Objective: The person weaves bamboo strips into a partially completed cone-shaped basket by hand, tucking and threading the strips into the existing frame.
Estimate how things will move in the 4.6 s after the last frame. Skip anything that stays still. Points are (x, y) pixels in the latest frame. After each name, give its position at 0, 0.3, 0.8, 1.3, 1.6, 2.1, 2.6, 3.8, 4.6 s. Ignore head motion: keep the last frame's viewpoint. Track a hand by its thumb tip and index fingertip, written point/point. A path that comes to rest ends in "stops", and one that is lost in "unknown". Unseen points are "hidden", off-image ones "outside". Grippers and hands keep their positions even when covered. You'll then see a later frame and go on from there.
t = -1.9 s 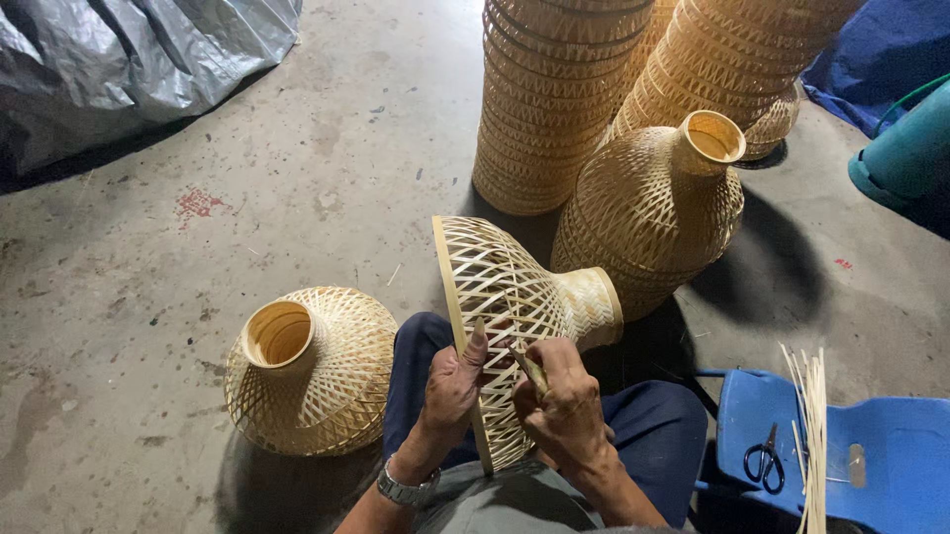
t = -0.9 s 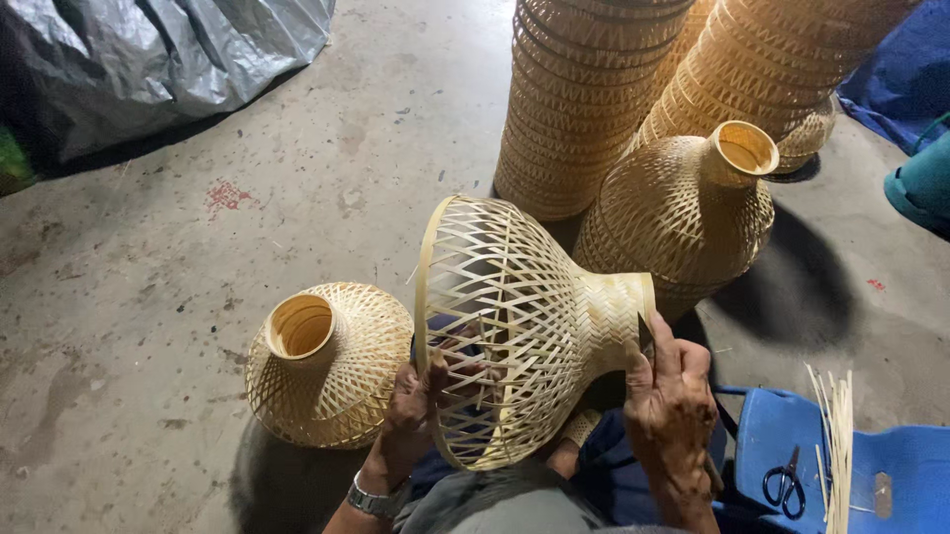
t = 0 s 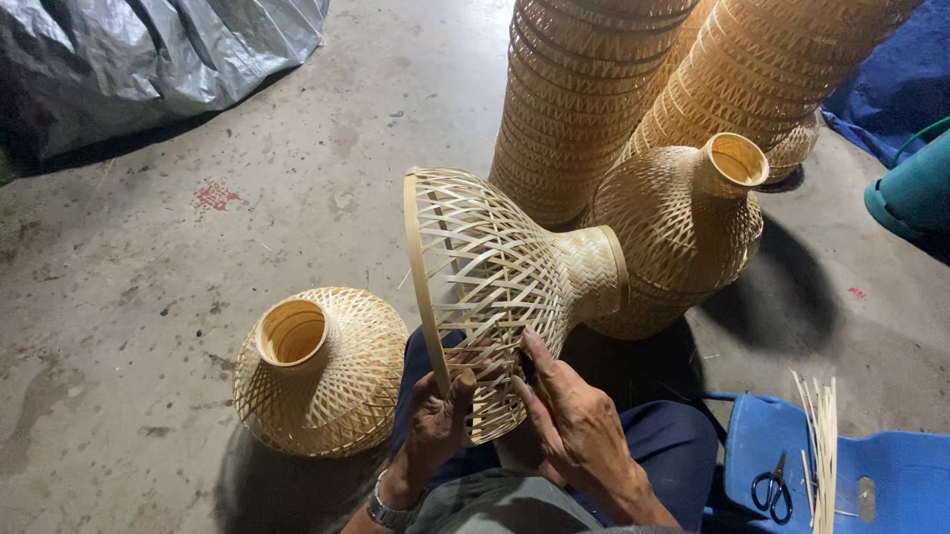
cone-shaped woven bamboo basket: (500, 292) (499, 293) (498, 293) (499, 303) (487, 301) (530, 306) (553, 313) (539, 302) (539, 307)
wooden-handled knife: (540, 389) (539, 391) (538, 390) (602, 413) (633, 423) (669, 375) (673, 390) (637, 447) (642, 459)
left hand: (474, 375)/(490, 368) (466, 381)/(486, 367) (471, 377)/(491, 368) (450, 374)/(467, 357) (429, 349)/(443, 340) (448, 330)/(485, 331) (458, 318)/(475, 300) (498, 316)/(518, 302) (498, 324)/(521, 315)
right hand: (524, 389)/(530, 330) (523, 393)/(532, 329) (517, 390)/(527, 325) (545, 373)/(542, 330) (641, 338)/(654, 307) (635, 316)/(627, 309) (648, 330)/(641, 326) (524, 366)/(516, 320) (528, 367)/(521, 320)

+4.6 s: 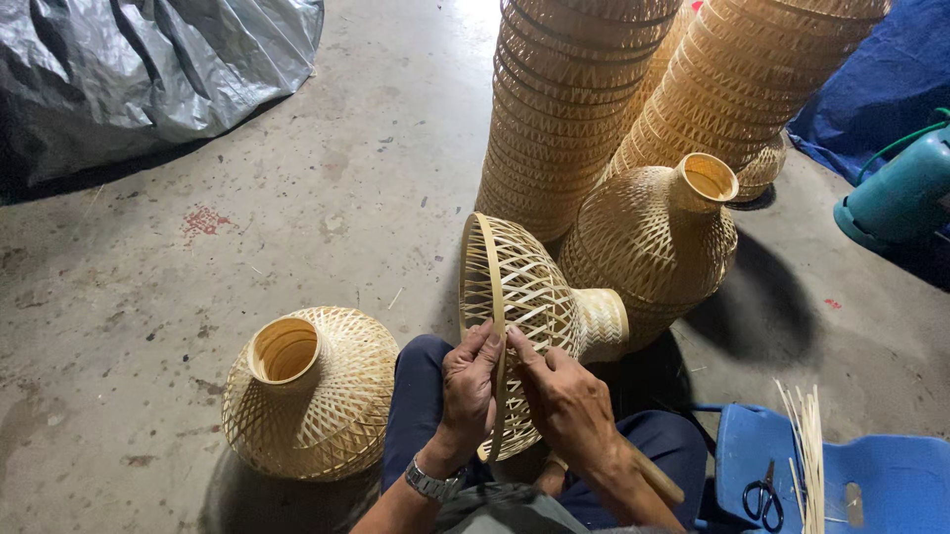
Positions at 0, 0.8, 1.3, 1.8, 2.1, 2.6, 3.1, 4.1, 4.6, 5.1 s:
cone-shaped woven bamboo basket: (531, 314) (556, 281) (547, 300) (538, 299) (532, 296) (532, 299) (526, 304) (526, 296) (526, 290) (522, 299)
wooden-handled knife: (635, 460) hidden hidden (645, 408) (639, 403) (637, 408) (632, 412) (632, 412) (632, 406) (631, 417)
left hand: (492, 332)/(514, 323) (517, 339)/(531, 319) (482, 312)/(501, 300) (451, 325)/(458, 300) (445, 314)/(454, 294) (447, 321)/(448, 284) (444, 323)/(445, 284) (437, 313)/(440, 287) (438, 306)/(441, 283) (440, 314)/(439, 276)
right hand: (522, 374)/(515, 327) (535, 374)/(531, 335) (673, 318)/(679, 330) (632, 335)/(625, 331) (638, 337)/(632, 328) (636, 338)/(631, 333) (630, 342)/(625, 334) (626, 347)/(623, 326) stops

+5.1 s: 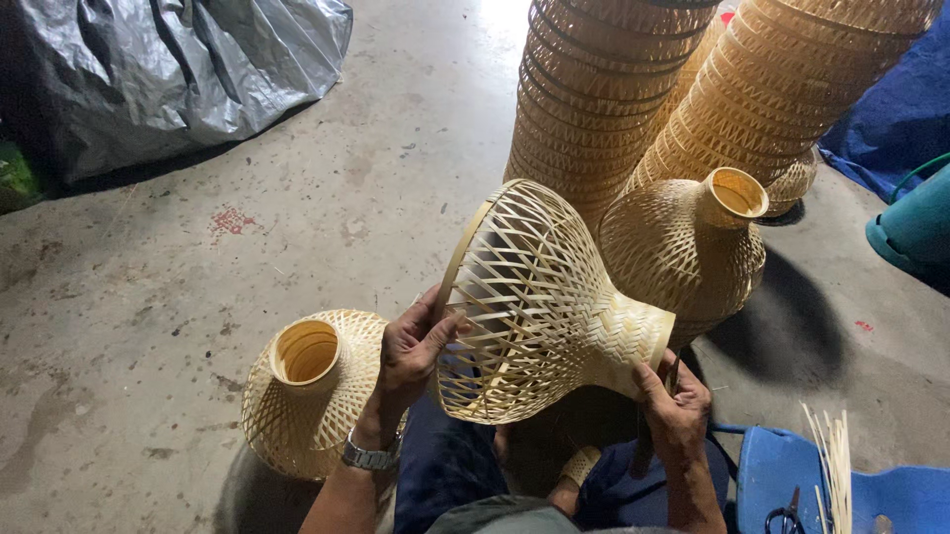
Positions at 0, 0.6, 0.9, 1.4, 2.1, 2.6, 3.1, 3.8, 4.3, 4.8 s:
cone-shaped woven bamboo basket: (539, 309) (545, 307) (544, 311) (547, 311) (548, 314) (562, 295) (575, 289) (554, 289) (537, 257) (553, 268)
wooden-handled knife: (647, 433) (665, 401) (664, 404) (668, 397) (666, 401) (674, 405) (684, 416) hidden hidden (633, 449)
left hand: (456, 322)/(456, 284) (481, 322)/(470, 286) (483, 329)/(470, 283) (465, 294)/(472, 287) (459, 296)/(465, 283) (460, 321)/(464, 302) (442, 276)/(469, 271) (461, 301)/(482, 295) (454, 294)/(477, 296) (485, 307)/(500, 301)
right hand: (641, 366)/(639, 343) (640, 371)/(641, 348) (640, 373)/(642, 348) (640, 372)/(640, 351) (640, 381)/(638, 359) (650, 375)/(650, 360) (658, 387)/(661, 398) (672, 370)/(677, 366) (584, 382)/(582, 352) (515, 366)/(533, 303)

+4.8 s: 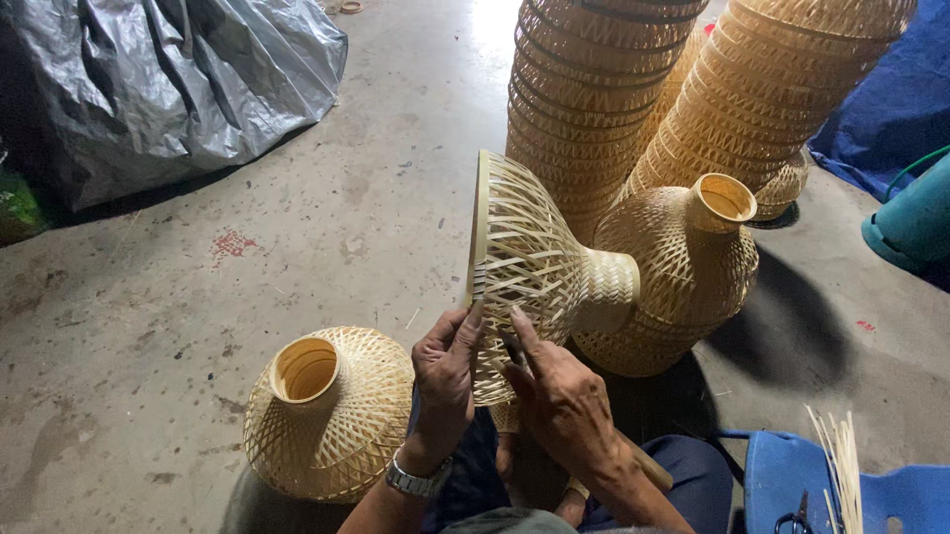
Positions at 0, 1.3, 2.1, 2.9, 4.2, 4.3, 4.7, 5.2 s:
cone-shaped woven bamboo basket: (539, 274) (542, 283) (553, 279) (547, 283) (527, 295) (519, 292) (500, 279) (501, 279)
wooden-handled knife: (623, 449) hidden hidden (556, 356) (558, 353) (559, 368) (521, 369) hidden
left hand: (475, 315)/(489, 308) (468, 318)/(493, 331) (467, 303)/(490, 310) (469, 286)/(479, 292) (419, 321)/(435, 310) (413, 322)/(431, 309) (408, 316)/(420, 306) (420, 318)/(432, 313)
right hand: (506, 372)/(521, 309) (513, 364)/(508, 326) (554, 359)/(553, 323) (537, 358)/(531, 322) (541, 356)/(551, 297) (540, 366)/(552, 307) (505, 369)/(519, 309) (495, 366)/(503, 303)

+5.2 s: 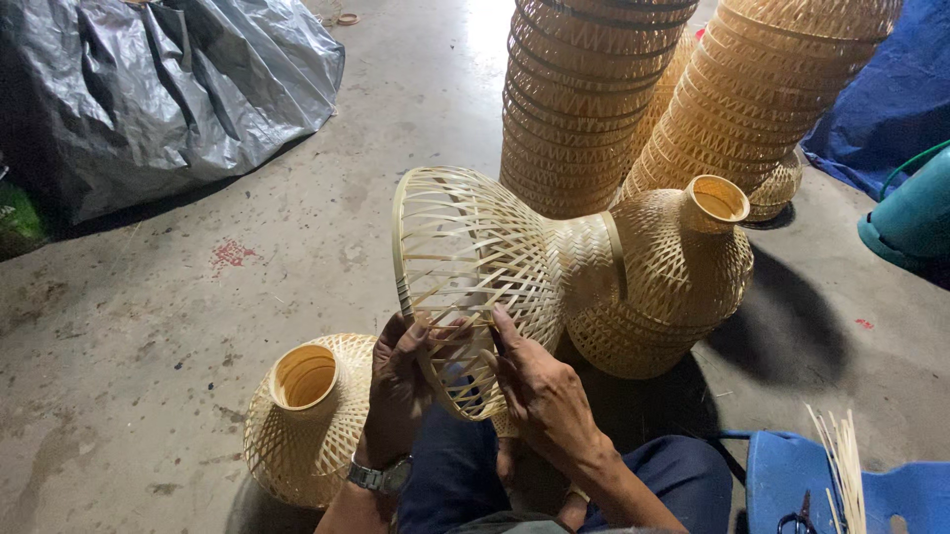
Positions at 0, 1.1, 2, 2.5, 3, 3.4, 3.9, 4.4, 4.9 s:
cone-shaped woven bamboo basket: (497, 282) (479, 280) (464, 265) (472, 274) (492, 279) (495, 287) (480, 307) (490, 308) (498, 289)
wooden-handled knife: hidden hidden hidden hidden (624, 377) (623, 375) (638, 369) (664, 322) (534, 339)
left hand: (418, 321)/(429, 316) (417, 325)/(416, 327) (404, 336)/(402, 327) (398, 307)/(402, 309) (397, 263)/(408, 268) (412, 256)/(420, 265) (426, 267)/(428, 276) (409, 270)/(412, 277) (437, 266)/(440, 272)
right hand: (492, 368)/(500, 305) (494, 360)/(491, 311) (489, 355)/(487, 299) (525, 362)/(511, 319) (533, 369)/(517, 302) (519, 371)/(504, 307) (532, 360)/(484, 333) (653, 310)/(673, 280) (512, 343)/(528, 325)

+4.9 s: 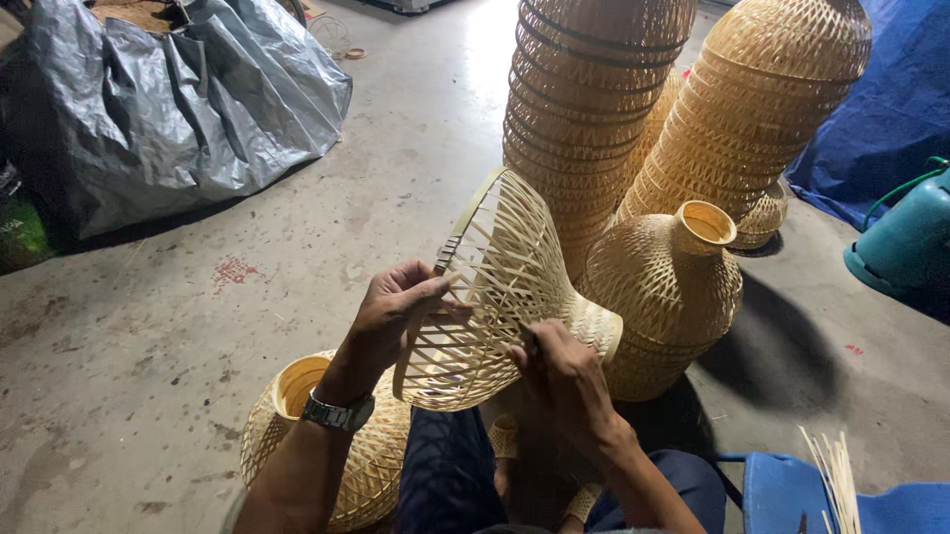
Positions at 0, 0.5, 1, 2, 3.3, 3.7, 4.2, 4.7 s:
cone-shaped woven bamboo basket: (500, 300) (487, 294) (514, 303) (545, 295) (546, 303) (551, 302) (560, 301) (548, 318)
wooden-handled knife: (534, 349) (585, 471) (640, 373) (665, 394) (664, 394) (668, 399) (675, 407) (666, 409)
left hand: (442, 277)/(444, 283) (405, 271)/(412, 278) (427, 298)/(427, 297) (440, 302)/(450, 286) (455, 292)/(462, 282) (454, 305)/(462, 287) (445, 313)/(459, 285) (462, 316)/(467, 305)
right hand: (513, 352)/(528, 334) (571, 472)/(581, 468) (606, 365)/(611, 343) (632, 370)/(643, 356) (631, 374)/(638, 363) (636, 381)/(646, 372) (643, 388)/(654, 378) (639, 381)/(645, 365)

